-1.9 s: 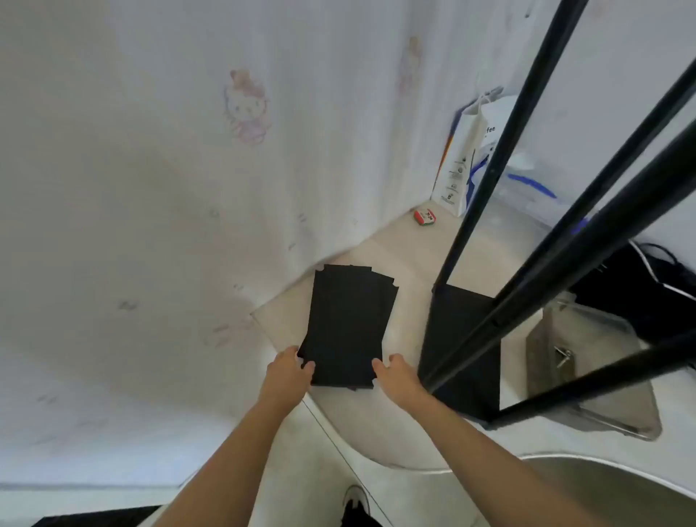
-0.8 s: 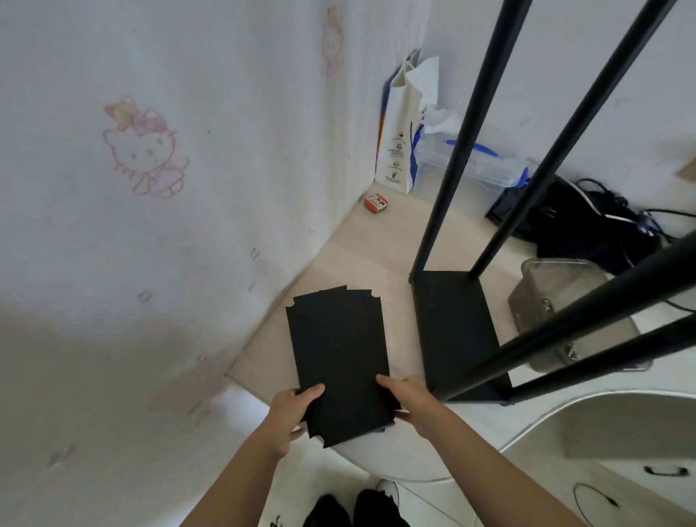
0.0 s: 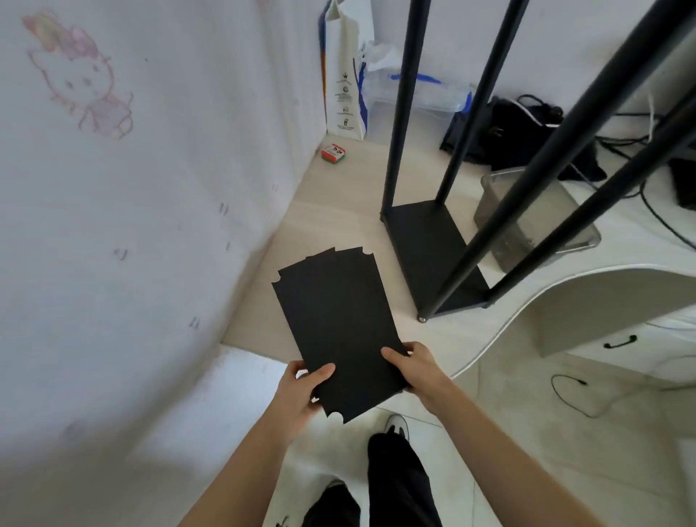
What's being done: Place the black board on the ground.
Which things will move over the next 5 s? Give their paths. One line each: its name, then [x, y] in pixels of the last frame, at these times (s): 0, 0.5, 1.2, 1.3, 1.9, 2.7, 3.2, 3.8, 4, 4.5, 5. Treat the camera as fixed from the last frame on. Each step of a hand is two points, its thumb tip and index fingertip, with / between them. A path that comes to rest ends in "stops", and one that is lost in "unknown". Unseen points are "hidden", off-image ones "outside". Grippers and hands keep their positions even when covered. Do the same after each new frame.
stack of black boards: [340, 329] [380, 419] [553, 512] [587, 526] outside outside outside outside outside stops
left hand: [334, 368]/[321, 365] [358, 485]/[347, 451] outside/[533, 522] outside outside outside outside outside/[580, 515] outside/[568, 511] outside/[565, 512] outside
right hand: [381, 347]/[396, 348] [418, 490]/[431, 487] outside outside outside outside outside outside outside outside outside

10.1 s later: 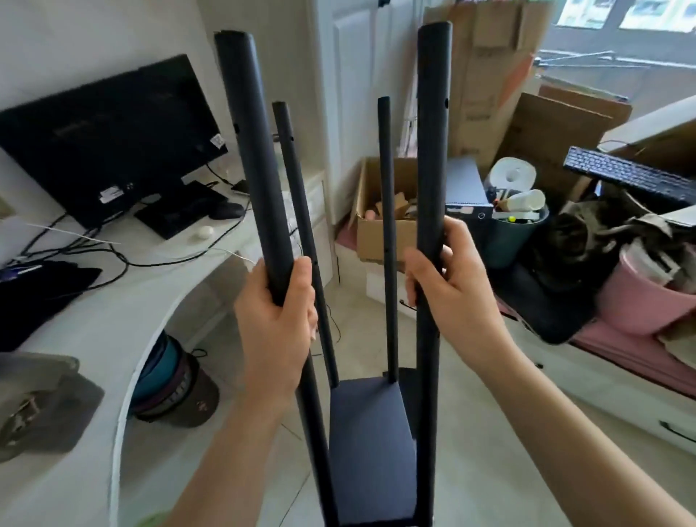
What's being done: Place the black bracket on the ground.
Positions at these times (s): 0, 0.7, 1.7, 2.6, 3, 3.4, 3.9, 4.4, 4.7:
black four-post bracket: [372, 448] [431, 422] [515, 449] [506, 422] [504, 423] [502, 431] stops
left hand: [304, 256]/[302, 285] [452, 304]/[448, 304] [582, 380]/[587, 369] [536, 400]/[541, 399] [544, 419]/[537, 414] [537, 443]/[533, 434] [537, 445]/[528, 435] [553, 439]/[561, 430] [531, 434]/[537, 424]
right hand: [409, 249]/[413, 230] [518, 314]/[531, 295] [663, 404]/[666, 384] [594, 416]/[598, 407] [589, 435]/[593, 428] [590, 462]/[594, 451] [590, 473]/[592, 464] [630, 470]/[620, 451] [606, 455]/[593, 436]

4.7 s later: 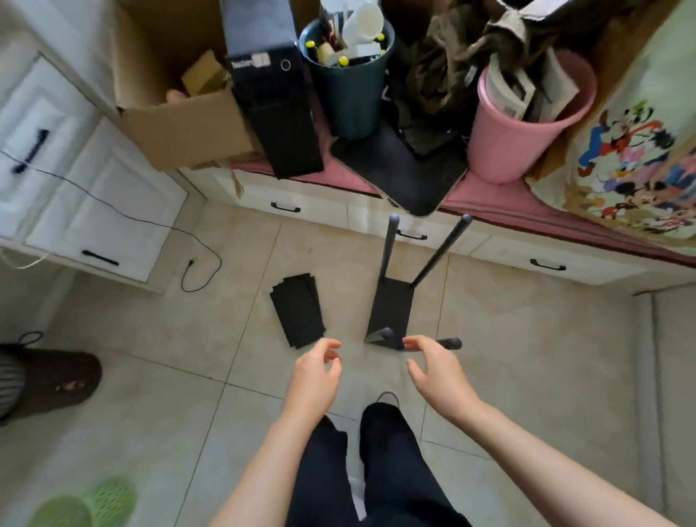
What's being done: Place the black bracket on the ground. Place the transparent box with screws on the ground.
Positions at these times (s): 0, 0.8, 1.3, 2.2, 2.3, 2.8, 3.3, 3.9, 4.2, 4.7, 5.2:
transparent box with screws: hidden outside outside outside outside outside outside [14, 400] [161, 366] [310, 324] [442, 345]
left hand: [333, 360]/[341, 346] outside outside outside outside outside outside outside [48, 338]/[69, 341] [233, 249]/[245, 255] [380, 265]/[392, 274]
right hand: [410, 359]/[403, 338] [37, 465]/[40, 447] outside outside outside outside outside [91, 369]/[94, 371] [237, 353]/[233, 351] [392, 352]/[385, 347] [534, 383]/[524, 377]

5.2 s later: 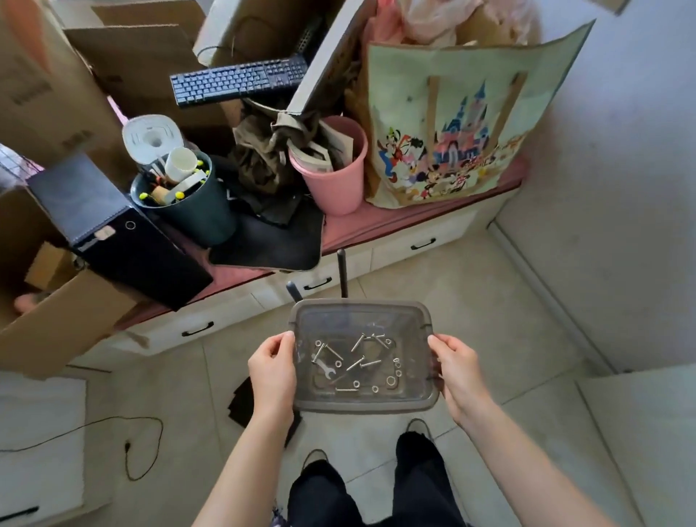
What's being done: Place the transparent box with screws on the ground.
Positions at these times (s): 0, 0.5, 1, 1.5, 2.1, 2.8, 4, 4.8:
transparent box with screws: [363, 356] [452, 332] [505, 347] [454, 355] [418, 359] [410, 353] [416, 341] [411, 338]
left hand: [286, 333]/[298, 334] [388, 318]/[389, 314] [451, 331]/[449, 326] [425, 358]/[423, 355] [397, 369]/[393, 371] [394, 366]/[390, 366] [403, 353]/[406, 352] [390, 371]/[387, 362]
right hand: [428, 340]/[421, 341] [507, 311]/[507, 309] [561, 342]/[559, 340] [490, 351]/[493, 341] [440, 343]/[438, 335] [430, 335]/[436, 326] stops

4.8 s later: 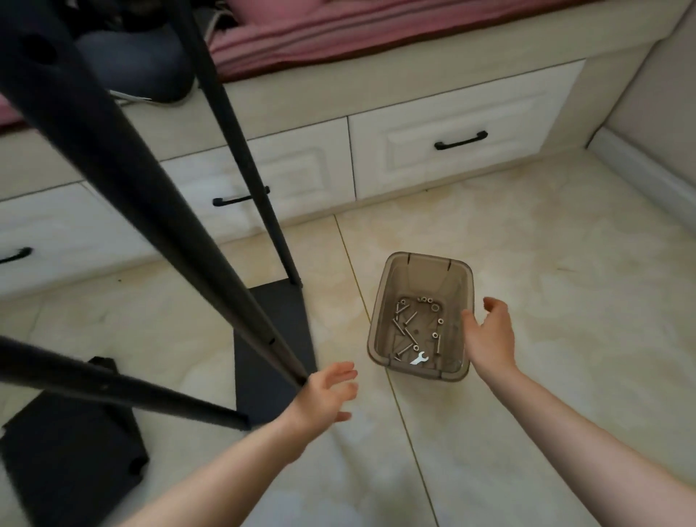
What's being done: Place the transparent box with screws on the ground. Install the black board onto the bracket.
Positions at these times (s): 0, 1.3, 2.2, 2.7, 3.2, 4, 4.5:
black four-post bracket: [274, 350] [250, 356] [201, 401] [182, 413] [182, 419] [181, 425] [186, 410]
left hand: [354, 383]/[352, 362] [146, 402]/[142, 375] [51, 395]/[56, 373] [46, 361]/[51, 337] [80, 452]/[67, 370] [46, 417]/[38, 395] [27, 388]/[22, 369]
right hand: [467, 310]/[486, 301] [265, 351]/[230, 324] [140, 420]/[125, 402] [71, 465]/[68, 445] [238, 288]/[252, 278] [282, 251]/[280, 231] [256, 270]/[262, 254]

